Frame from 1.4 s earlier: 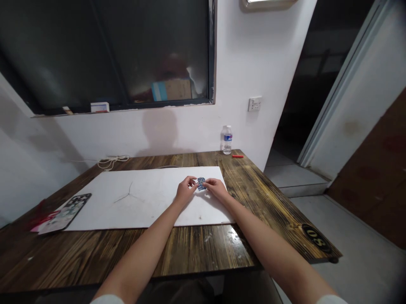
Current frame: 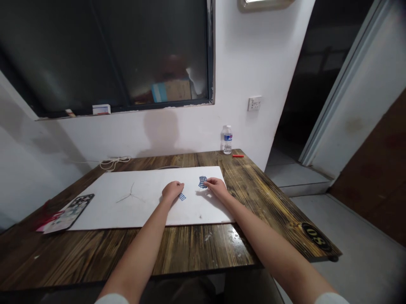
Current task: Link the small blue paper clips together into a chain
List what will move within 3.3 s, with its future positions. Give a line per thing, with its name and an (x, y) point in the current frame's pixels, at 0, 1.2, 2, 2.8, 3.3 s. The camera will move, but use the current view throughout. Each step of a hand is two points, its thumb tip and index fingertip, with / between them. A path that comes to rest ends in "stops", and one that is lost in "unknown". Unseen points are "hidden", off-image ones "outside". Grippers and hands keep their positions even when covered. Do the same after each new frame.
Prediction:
small blue paper clip: hidden (188, 189) (191, 184) (197, 188) hidden
left hand: (183, 185)/(181, 189) (184, 190)/(183, 195) (187, 185)/(187, 190) (196, 189)/(196, 195) (192, 186)/(193, 191)

